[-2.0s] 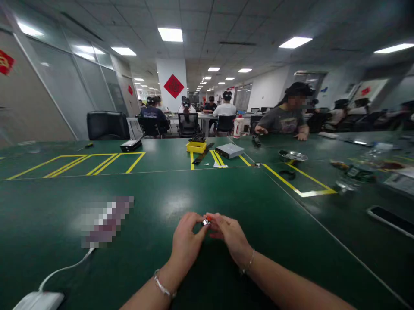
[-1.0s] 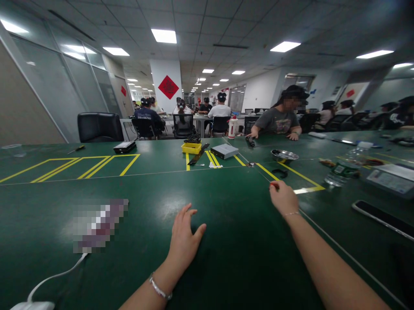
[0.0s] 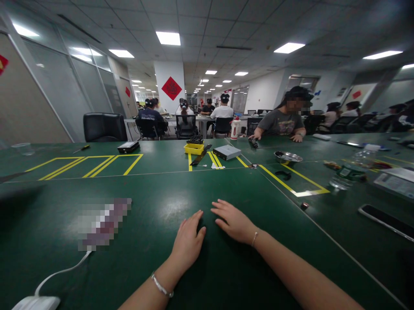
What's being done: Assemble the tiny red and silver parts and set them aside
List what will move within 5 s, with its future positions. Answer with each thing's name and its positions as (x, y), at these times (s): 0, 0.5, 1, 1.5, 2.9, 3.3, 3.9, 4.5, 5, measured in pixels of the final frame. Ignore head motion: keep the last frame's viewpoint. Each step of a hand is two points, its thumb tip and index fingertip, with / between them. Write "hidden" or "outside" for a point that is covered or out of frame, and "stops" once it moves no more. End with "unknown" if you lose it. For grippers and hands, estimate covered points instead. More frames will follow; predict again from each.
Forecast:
tiny silver metal part: (303, 207) (301, 204) (300, 203) (300, 201) (208, 226) (206, 220) (203, 216) (204, 217) (204, 220)
tiny red plastic part: (306, 204) hidden hidden hidden hidden hidden hidden (218, 220) (217, 220)
left hand: (203, 229)/(204, 214) (205, 230)/(207, 218) (206, 227)/(208, 219) (205, 226)/(208, 220) (206, 231)/(208, 226) (202, 220)/(206, 227) (202, 218)/(204, 220) (202, 219)/(204, 223) (205, 224)/(204, 221)
right hand: (220, 223)/(212, 211) (288, 199)/(281, 193) (302, 206)/(297, 202) (301, 201)/(298, 199) (281, 198)/(286, 188) (300, 206)/(298, 207) (216, 216)/(217, 215) (219, 221)/(216, 217) (219, 217)/(217, 217)

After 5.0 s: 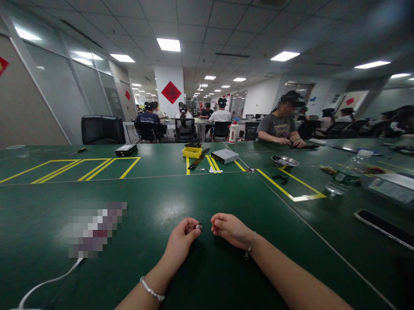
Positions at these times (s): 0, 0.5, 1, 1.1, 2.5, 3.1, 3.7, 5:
left hand: (201, 230)/(200, 227) (196, 222)/(199, 230) (200, 231)/(199, 227) (198, 227)/(199, 226) (200, 237)/(200, 220) (202, 238)/(201, 228) (204, 238)/(200, 230) (202, 231)/(197, 228)
right hand: (215, 223)/(213, 222) (214, 227)/(212, 222) (215, 227)/(212, 224) (214, 223)/(212, 224) (215, 234)/(213, 226) (215, 226)/(212, 226) (215, 230)/(213, 226) (216, 230)/(212, 228)

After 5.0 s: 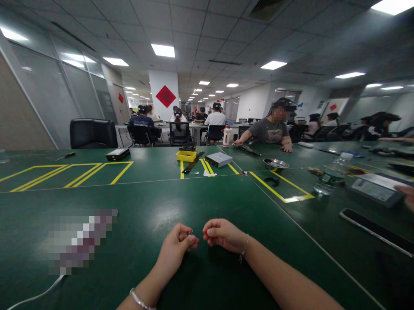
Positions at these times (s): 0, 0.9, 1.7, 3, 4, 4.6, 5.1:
left hand: (195, 236)/(191, 233) (190, 230)/(193, 224) (194, 235)/(196, 232) (192, 230)/(194, 236) (193, 233)/(196, 231) (196, 234)/(198, 237) (192, 229)/(195, 233)

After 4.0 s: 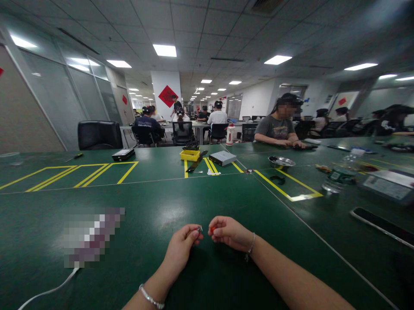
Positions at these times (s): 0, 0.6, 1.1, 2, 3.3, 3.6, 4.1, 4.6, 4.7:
tiny silver metal part: (200, 228) (203, 231) (196, 226) (199, 235) (195, 232) (196, 236) (290, 200) (298, 209) (299, 210)
tiny red plastic part: (211, 231) (212, 228) (210, 231) (211, 228) (197, 229) (198, 232) hidden hidden hidden
left hand: (198, 231)/(201, 230) (201, 233)/(203, 236) (197, 228)/(200, 232) (201, 242)/(200, 232) (198, 234)/(198, 234) (202, 238)/(201, 235) (199, 239)/(197, 224) (199, 244)/(202, 232) (199, 244)/(202, 232)
right hand: (215, 234)/(212, 228) (215, 229)/(212, 228) (215, 234)/(212, 227) (214, 228)/(211, 229) (205, 230)/(196, 232) (202, 236)/(200, 232) (290, 198)/(289, 198) unknown

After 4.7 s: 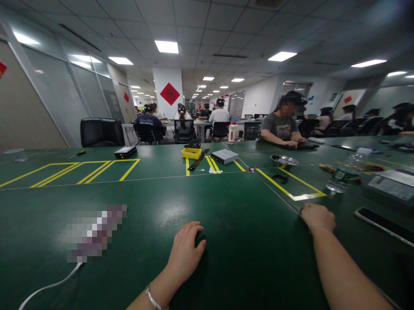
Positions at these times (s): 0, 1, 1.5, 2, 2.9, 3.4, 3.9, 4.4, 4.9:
tiny silver metal part: (301, 209) (305, 211) hidden hidden hidden (203, 234) (197, 228) (205, 223) (200, 222)
tiny red plastic part: hidden (305, 210) (305, 210) (305, 210) (305, 210) hidden hidden hidden (213, 220)
left hand: (201, 242)/(203, 230) (203, 243)/(206, 227) (203, 244)/(205, 229) (203, 244)/(205, 228) (206, 241)/(207, 233) (203, 238)/(203, 228) (201, 232)/(200, 229) (208, 229)/(206, 223) (202, 227)/(200, 225)
right hand: (305, 204)/(304, 205) (227, 217)/(224, 206) (297, 206)/(303, 207) unknown

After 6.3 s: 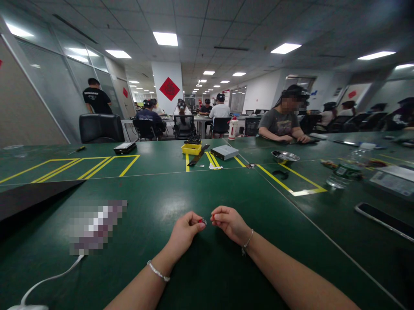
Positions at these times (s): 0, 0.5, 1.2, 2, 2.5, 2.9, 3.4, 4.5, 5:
left hand: (204, 224)/(203, 224) (198, 212)/(201, 214) (202, 221)/(203, 216) (198, 213)/(203, 222) (204, 226)/(205, 221) (204, 226)/(203, 221) (205, 229)/(201, 222) (205, 227)/(203, 224) (205, 223)/(206, 221)

